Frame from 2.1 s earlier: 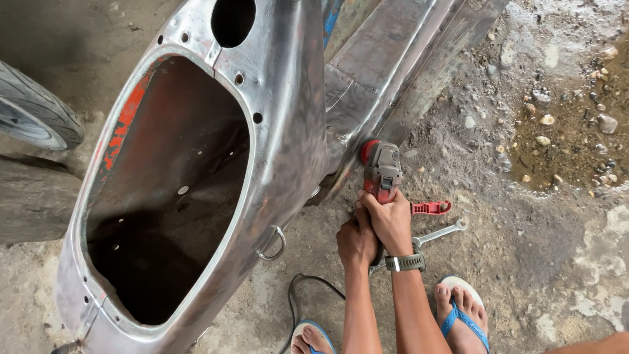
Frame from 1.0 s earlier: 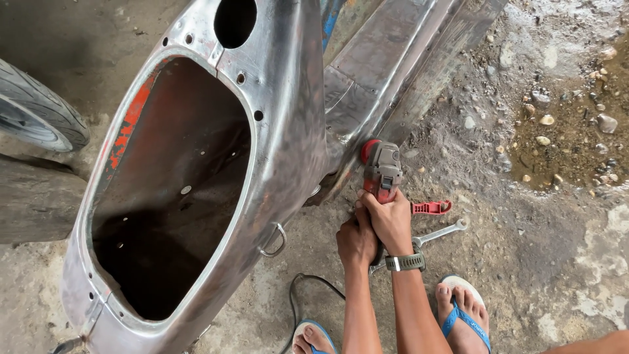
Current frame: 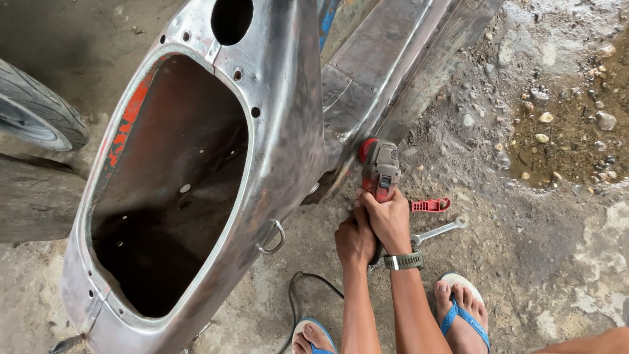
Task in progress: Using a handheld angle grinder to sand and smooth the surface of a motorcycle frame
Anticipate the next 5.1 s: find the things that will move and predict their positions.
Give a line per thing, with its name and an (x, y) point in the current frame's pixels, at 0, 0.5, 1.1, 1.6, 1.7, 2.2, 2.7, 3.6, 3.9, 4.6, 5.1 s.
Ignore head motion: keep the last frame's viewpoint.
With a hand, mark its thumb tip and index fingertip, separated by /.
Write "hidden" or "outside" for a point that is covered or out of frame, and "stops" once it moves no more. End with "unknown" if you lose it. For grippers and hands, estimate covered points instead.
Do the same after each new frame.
red and grey angle grinder: (379, 179) (379, 180) (379, 180) (379, 180) (379, 179) (377, 182) (375, 183) (408, 187) (425, 187) (435, 186) (420, 187)
left hand: (359, 212)/(373, 223) (359, 213)/(373, 226) (357, 209)/(375, 228) (357, 210)/(374, 230) (357, 207)/(373, 228) (356, 216)/(371, 230) (354, 212)/(370, 234) (385, 211)/(388, 235) (403, 209)/(398, 234) (406, 208)/(404, 236) (388, 210)/(392, 234)
right hand: (354, 190)/(369, 199) (353, 192)/(369, 200) (354, 192)/(370, 202) (354, 193)/(369, 201) (355, 194)/(370, 201) (352, 193)/(367, 201) (349, 194)/(365, 202) (383, 197)/(394, 206) (399, 198)/(407, 203) (409, 198)/(414, 204) (392, 198)/(403, 205)

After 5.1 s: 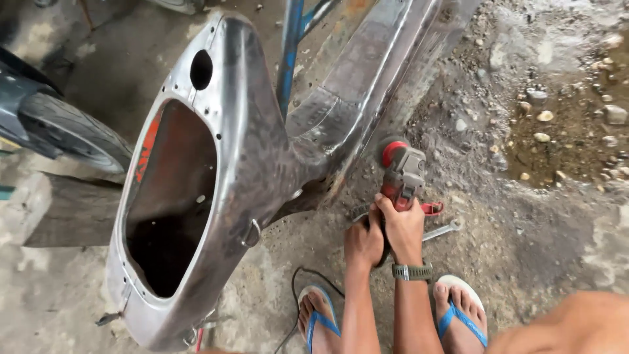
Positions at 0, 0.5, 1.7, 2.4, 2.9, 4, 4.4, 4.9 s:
red and grey angle grinder: (402, 187) (392, 184) (388, 179) (381, 173) (378, 172) (378, 171) (381, 171) (387, 171)
left hand: (372, 208)/(381, 232) (365, 206)/(384, 228) (371, 211)/(385, 228) (366, 200)/(387, 221) (365, 195)/(390, 220) (363, 193)/(398, 213) (366, 194)/(400, 215) (374, 195)/(408, 215)
right hand: (374, 197)/(388, 204) (366, 196)/(384, 207) (361, 190)/(379, 198) (358, 185)/(373, 191) (351, 186)/(368, 191) (354, 186)/(372, 190) stops

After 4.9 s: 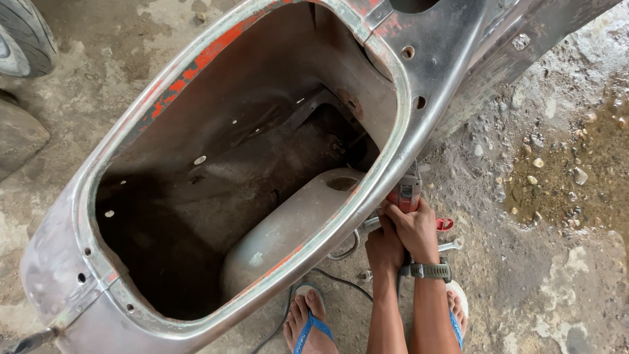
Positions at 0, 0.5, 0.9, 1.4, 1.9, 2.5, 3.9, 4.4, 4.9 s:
red and grey angle grinder: (406, 194) (410, 196) (410, 197) (410, 199) (409, 199) (409, 199) (414, 200) (415, 200) (419, 200)
left hand: (379, 213)/(403, 240) (384, 215)/(408, 240) (384, 218)/(409, 240) (383, 218)/(410, 243) (382, 217)/(405, 244) (383, 216)/(408, 244) (388, 220)/(410, 241) (398, 234)/(393, 223) (322, 296)/(309, 299)
right hand: (380, 205)/(394, 213) (384, 208)/(397, 212) (384, 209)/(396, 210) (384, 211)/(396, 216) (382, 213)/(395, 218) (383, 210)/(396, 216) (385, 206)/(400, 214) (384, 205)/(399, 212) (394, 204)/(406, 211)

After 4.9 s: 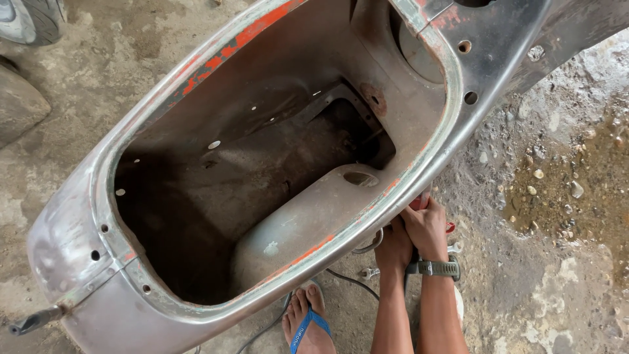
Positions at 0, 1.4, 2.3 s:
left hand: (316, 289)/(301, 292) (345, 289)/(336, 289) (320, 284)/(305, 288)

